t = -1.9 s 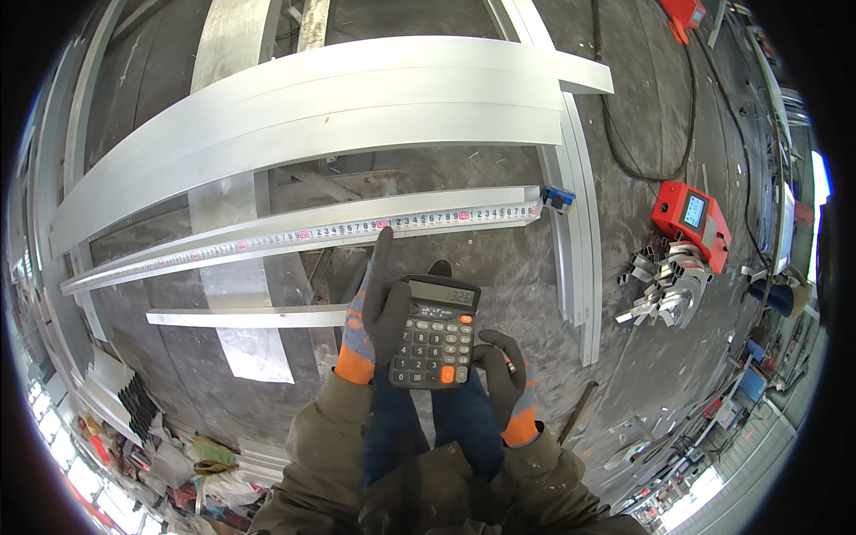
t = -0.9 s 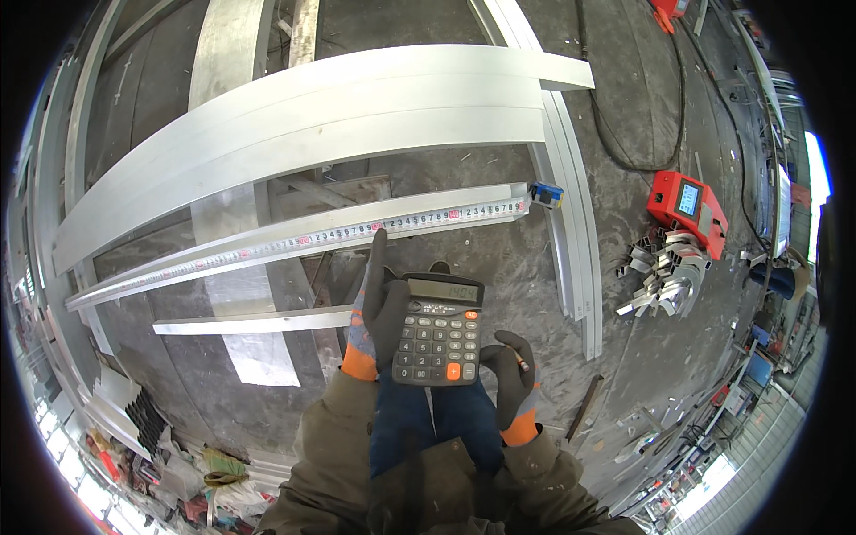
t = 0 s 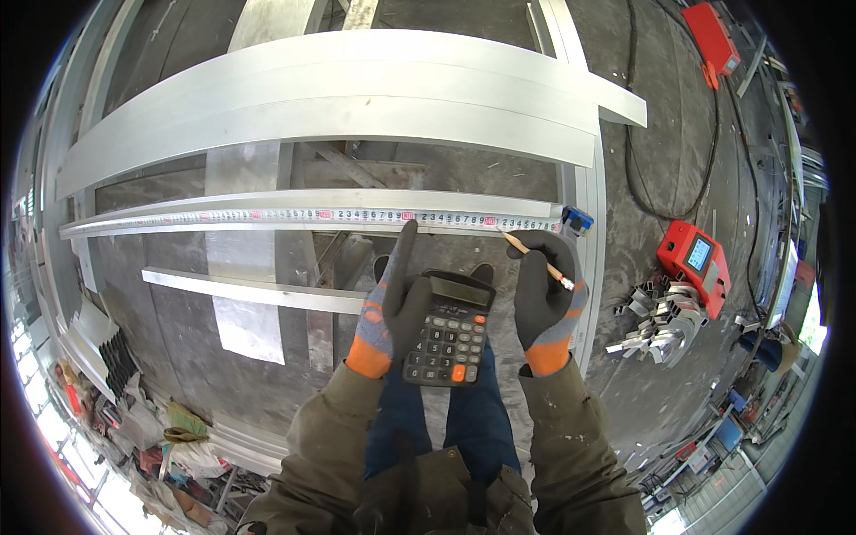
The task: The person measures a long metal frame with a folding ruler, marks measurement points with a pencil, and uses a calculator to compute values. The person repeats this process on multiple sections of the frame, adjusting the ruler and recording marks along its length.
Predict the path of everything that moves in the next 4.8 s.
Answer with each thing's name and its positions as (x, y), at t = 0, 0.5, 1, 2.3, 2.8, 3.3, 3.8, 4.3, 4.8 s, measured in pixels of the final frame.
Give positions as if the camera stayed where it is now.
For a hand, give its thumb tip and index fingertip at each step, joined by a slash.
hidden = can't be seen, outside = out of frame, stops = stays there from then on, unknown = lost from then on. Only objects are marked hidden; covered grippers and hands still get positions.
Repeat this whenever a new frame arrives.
black calculator with orange keys: (449, 330) (481, 332) (479, 331) (481, 332) (485, 333) (380, 105) (347, 94) (351, 86) (351, 86)
blue tape measure with white blade: (576, 219) (576, 219) (576, 219) (576, 219) (576, 219) (567, 220) (556, 224) (598, 314) (556, 411)
wooden pencil: (536, 259) (539, 253) (516, 265) (516, 270) (607, 301) hidden hidden hidden hidden
left hand: (418, 288)/(408, 228) (456, 292)/(452, 233) (464, 290)/(453, 235) (465, 294)/(457, 234) (454, 291)/(452, 237) (307, 98)/(320, 87) (286, 89)/(282, 87) (390, 300)/(391, 295) (307, 334)/(320, 325)
right hand: (535, 255)/(522, 241) (528, 246)/(524, 233) (499, 265)/(508, 243) (505, 260)/(507, 248) (594, 281)/(592, 261) (550, 239)/(563, 196) (547, 236)/(545, 212) (580, 333)/(588, 305) (542, 418)/(551, 398)

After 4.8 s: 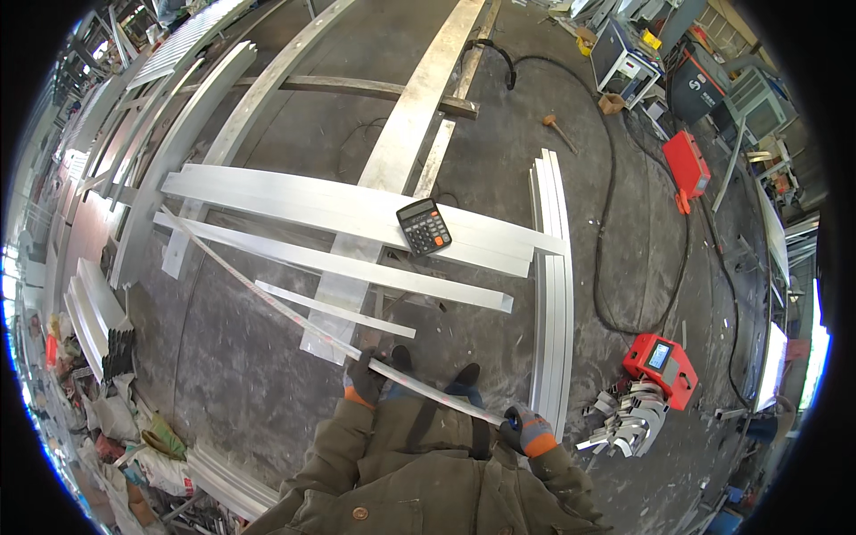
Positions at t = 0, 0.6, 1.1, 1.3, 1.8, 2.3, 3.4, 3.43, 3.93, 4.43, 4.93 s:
blue tape measure with white blade: (512, 424) (477, 408) (541, 371) (552, 346) (559, 334) stops
left hand: (363, 349)/(371, 347) (384, 351)/(397, 349) (420, 327)/(427, 334) (437, 321)/(441, 327) (455, 315)/(463, 328) stops
right hand: (502, 425)/(509, 417) (467, 410)/(471, 401) (530, 369)/(538, 371) (542, 346)/(549, 348) (549, 338)/(554, 340) stops

